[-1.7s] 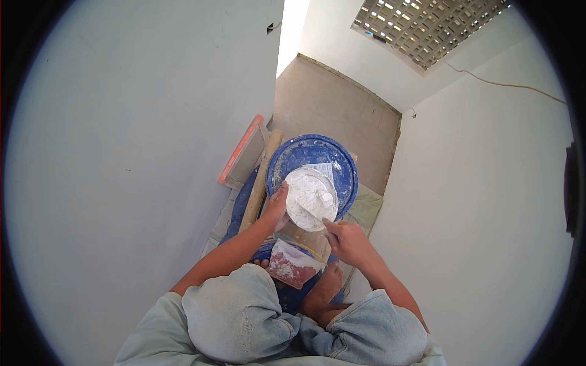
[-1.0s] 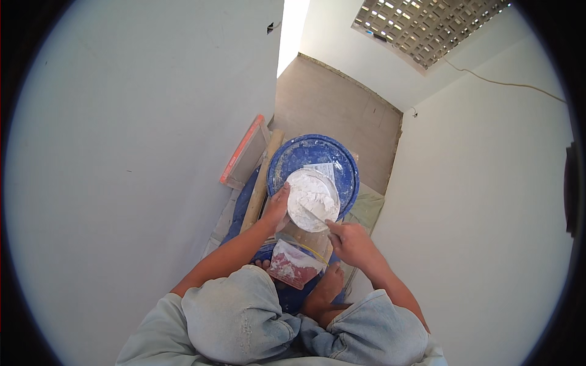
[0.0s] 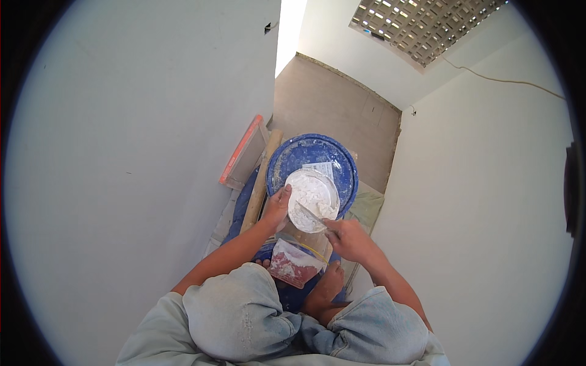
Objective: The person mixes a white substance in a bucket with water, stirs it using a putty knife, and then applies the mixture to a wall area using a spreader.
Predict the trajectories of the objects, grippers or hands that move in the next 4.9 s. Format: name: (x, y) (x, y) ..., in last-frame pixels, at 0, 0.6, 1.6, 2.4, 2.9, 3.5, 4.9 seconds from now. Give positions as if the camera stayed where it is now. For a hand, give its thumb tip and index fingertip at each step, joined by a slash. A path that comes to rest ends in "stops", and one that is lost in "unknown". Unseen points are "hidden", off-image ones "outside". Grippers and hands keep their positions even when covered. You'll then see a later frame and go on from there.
small round tub of white putty: (312, 200) (318, 199) (320, 198) (314, 198) (317, 196) (317, 198) (322, 193)
putty knife with green handle: (320, 221) (325, 217) (334, 205) (316, 211) (341, 202) (332, 233) (343, 203)
right hand: (337, 232)/(333, 219) (336, 230)/(334, 216) (341, 220)/(340, 207) (329, 221)/(325, 208) (346, 218)/(345, 210) (338, 233)/(334, 241) (351, 222)/(348, 206)

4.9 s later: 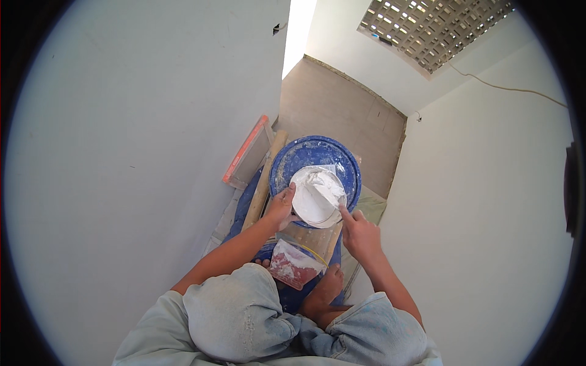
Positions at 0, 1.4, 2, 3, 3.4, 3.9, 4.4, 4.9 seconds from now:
putty knife with green handle: (338, 206) (328, 218) (335, 208) (341, 201) (350, 211) (332, 237) (338, 216) (349, 212)
right hand: (346, 225)/(343, 209) (338, 222)/(328, 213) (341, 226)/(338, 210) (346, 217)/(339, 202) (359, 217)/(359, 215) (333, 231)/(328, 239) (348, 214)/(330, 218) (348, 223)/(345, 218)

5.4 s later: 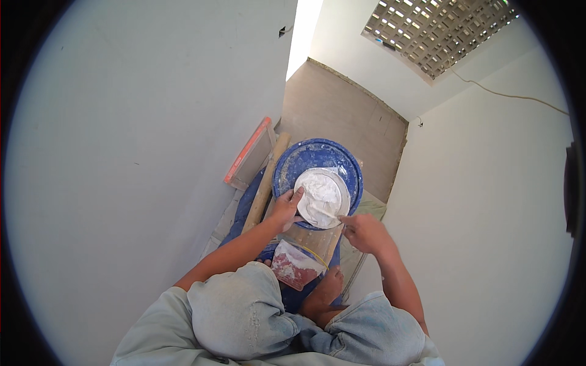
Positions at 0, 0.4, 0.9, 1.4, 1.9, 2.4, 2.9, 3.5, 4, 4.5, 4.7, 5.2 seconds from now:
putty knife with green handle: (336, 217) (334, 217) (337, 199) (329, 207) (349, 197) (336, 230) (341, 215) (330, 219) (329, 219) (327, 222) (336, 199) (328, 213)
right hand: (348, 227)/(341, 215) (346, 225)/(344, 218) (349, 212)/(349, 208) (339, 214)/(339, 211) (360, 208)/(361, 206) (335, 231)/(338, 240) (352, 205)/(336, 217) (342, 236)/(339, 220) (343, 230)/(337, 216) (345, 229)/(337, 218) (349, 219)/(342, 207) (341, 219)/(339, 216)

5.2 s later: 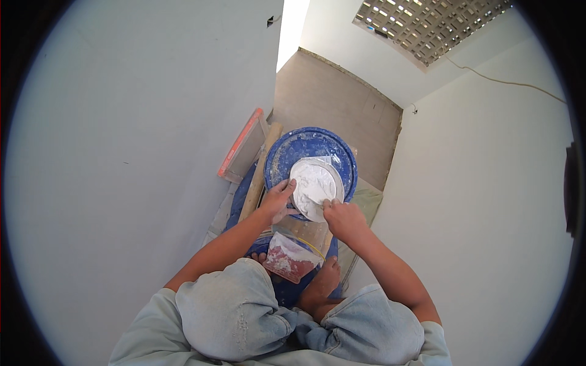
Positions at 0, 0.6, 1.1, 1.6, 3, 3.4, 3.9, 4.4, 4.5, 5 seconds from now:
putty knife with green handle: (322, 204) (349, 209) (326, 223) (347, 213) (325, 206) (312, 184) (315, 188) (312, 190) (319, 197) (325, 184)
right hand: (336, 210)/(334, 206) (353, 215)/(355, 216) (325, 216)/(319, 220) (358, 213)/(343, 218) (341, 214)/(336, 208) (324, 193)/(324, 192) (323, 198)/(324, 199) (324, 194)/(325, 195) (330, 201)/(331, 202) (337, 191)/(338, 193)

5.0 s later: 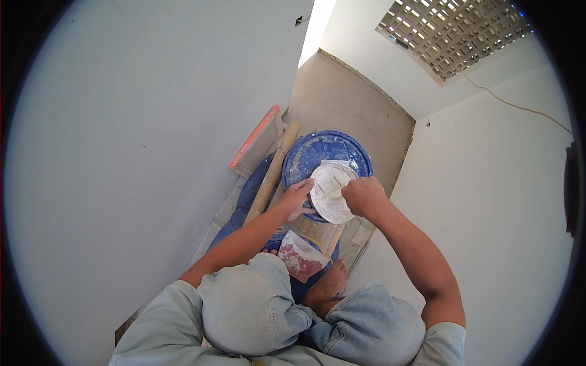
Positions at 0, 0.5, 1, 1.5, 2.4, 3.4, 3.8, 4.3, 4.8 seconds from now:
putty knife with green handle: (342, 188) (342, 180) (335, 187) (328, 196) (353, 183) (373, 205) (352, 229) (329, 230) (361, 213)
left hand: (314, 178)/(319, 179) (314, 177)/(319, 180) (315, 175)/(320, 177) (314, 176)/(319, 178) (315, 170)/(318, 171) (318, 170)/(317, 163) (308, 172)/(310, 167) (310, 179)/(311, 173) (309, 180)/(309, 177)
right hand: (354, 196)/(354, 198) (351, 190)/(352, 191) (348, 194)/(347, 193) (344, 202)/(342, 202) (371, 190)/(363, 186) (380, 212)/(379, 207) (356, 236)/(357, 243) (332, 226)/(332, 235) (371, 209)/(357, 214)

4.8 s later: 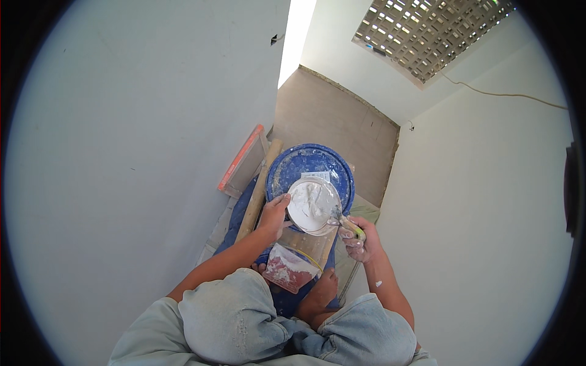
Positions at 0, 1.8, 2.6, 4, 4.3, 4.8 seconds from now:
putty knife with green handle: (342, 220) (327, 213) (346, 222) (320, 231) (321, 213) (317, 218)
right hand: (352, 215)/(338, 222) (340, 216)/(336, 214) (355, 226)/(352, 224) (335, 241)/(324, 227) (336, 230)/(325, 212) (331, 229)/(323, 215)

